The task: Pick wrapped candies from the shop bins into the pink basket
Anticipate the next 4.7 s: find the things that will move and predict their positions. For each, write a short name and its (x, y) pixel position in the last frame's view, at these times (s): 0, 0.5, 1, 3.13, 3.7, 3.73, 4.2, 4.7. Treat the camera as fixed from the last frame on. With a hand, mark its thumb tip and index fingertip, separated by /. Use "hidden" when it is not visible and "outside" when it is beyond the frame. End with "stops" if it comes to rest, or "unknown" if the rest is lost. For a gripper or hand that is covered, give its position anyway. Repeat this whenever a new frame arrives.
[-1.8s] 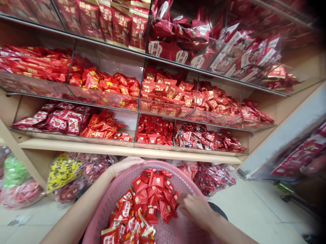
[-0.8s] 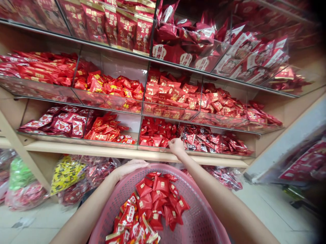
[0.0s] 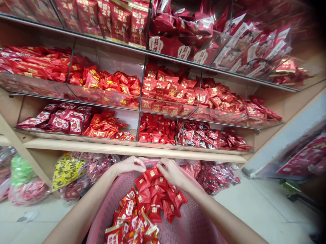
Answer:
red candy with gold label: (153, 172) (153, 168) (153, 164) hidden hidden hidden hidden hidden
left hand: (145, 171)/(146, 171) (145, 170)/(144, 171) (145, 166)/(146, 167) (145, 158)/(149, 162) stops
right hand: (158, 164)/(159, 171) (158, 161)/(158, 167) (152, 165)/(152, 163) (180, 197)/(186, 197) (183, 196)/(187, 195) (183, 197)/(187, 195) (181, 194)/(184, 191) (181, 198)/(181, 192)

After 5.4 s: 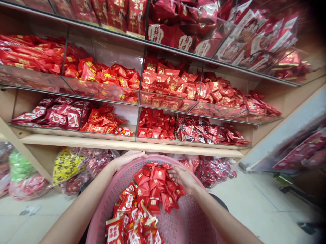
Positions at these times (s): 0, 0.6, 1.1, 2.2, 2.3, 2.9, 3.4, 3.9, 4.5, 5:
red candy with gold label: hidden hidden hidden hidden hidden hidden hidden hidden (169, 128) (177, 168)
right hand: (172, 166)/(170, 167) (179, 174)/(175, 169) (183, 179)/(180, 173) (163, 205)/(158, 198) (163, 200)/(157, 191) (164, 179)/(158, 176) (157, 133)/(157, 129) (158, 134)/(159, 130) (175, 129)/(176, 129) (172, 176)/(173, 158)

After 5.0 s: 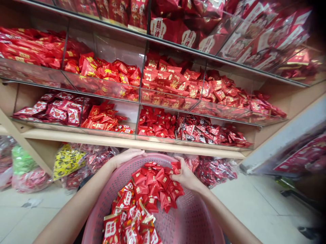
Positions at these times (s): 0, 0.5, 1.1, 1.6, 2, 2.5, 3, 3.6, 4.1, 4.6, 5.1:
red candy with gold label: (176, 167) (165, 162) hidden hidden hidden hidden hidden hidden hidden hidden hidden
red candy with gold label: hidden hidden hidden hidden hidden (165, 142) (150, 157) (149, 159) (148, 159) (150, 161) hidden
left hand: (144, 152)/(148, 157) (143, 153)/(147, 157) (142, 153)/(147, 157) (143, 153)/(147, 156) (143, 152)/(147, 156) (143, 153)/(147, 156) (143, 159)/(146, 161) (143, 162)/(144, 163) (142, 156)/(146, 157) (141, 151)/(146, 157) (141, 151)/(146, 156)
right hand: (171, 175)/(172, 157) (169, 170)/(162, 149) (166, 169)/(160, 155) (170, 135)/(169, 133) (174, 130)/(172, 132) (174, 138)/(174, 141) (158, 153)/(158, 156) (157, 153)/(158, 161) (158, 163)/(154, 156) (159, 169)/(156, 167) (157, 179)/(155, 180)

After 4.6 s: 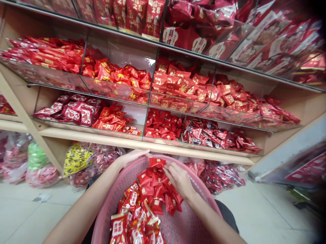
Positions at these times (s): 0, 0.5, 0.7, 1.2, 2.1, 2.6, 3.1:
pink plastic basket: (159, 210) (159, 211) (159, 211) (159, 212) (157, 212) (158, 217) (153, 215)
left hand: (149, 152)/(153, 158) (149, 152)/(152, 158) (149, 152)/(152, 158) (149, 152)/(153, 158) (149, 152)/(152, 155) (149, 162)/(152, 160) (143, 163)/(144, 160)
right hand: (166, 171)/(162, 169) (164, 181)/(161, 181) (163, 180)/(162, 181) (165, 179)/(163, 179) (217, 220)/(217, 209) unknown

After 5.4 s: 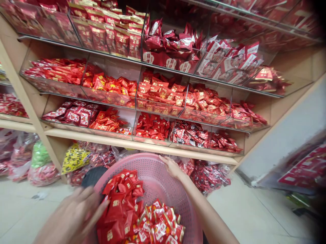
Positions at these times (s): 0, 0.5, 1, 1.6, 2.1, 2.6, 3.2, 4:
pink plastic basket: (145, 205) (137, 196) (135, 194) (134, 194) (140, 184) (140, 184) (144, 189) (142, 198)
red and white cartoon candy: hidden hidden hidden hidden hidden hidden (183, 133) (168, 152)
left hand: (117, 204)/(111, 209) (197, 216)/(195, 197) (198, 216)/(193, 198) (195, 215)/(192, 198) unknown
right hand: (167, 165)/(160, 156) (167, 168)/(162, 157) (163, 167)/(159, 156) (163, 167)/(160, 156) (164, 169)/(160, 155) (163, 168)/(161, 155) (182, 136)/(184, 132) (176, 152)/(175, 153)

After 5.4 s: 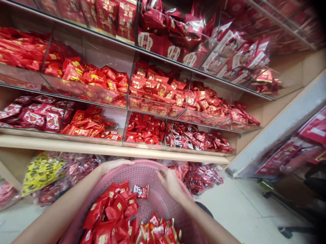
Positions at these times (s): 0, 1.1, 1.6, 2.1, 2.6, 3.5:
pink plastic basket: (135, 214) (135, 217) (133, 221) (133, 220) (133, 219) (133, 213)
red and white cartoon candy: hidden (187, 141) (159, 190) (156, 193) (155, 199) (155, 199)
right hand: (158, 172)/(156, 177) (190, 141)/(189, 141) (166, 181)/(166, 186) (163, 189)/(162, 195) unknown

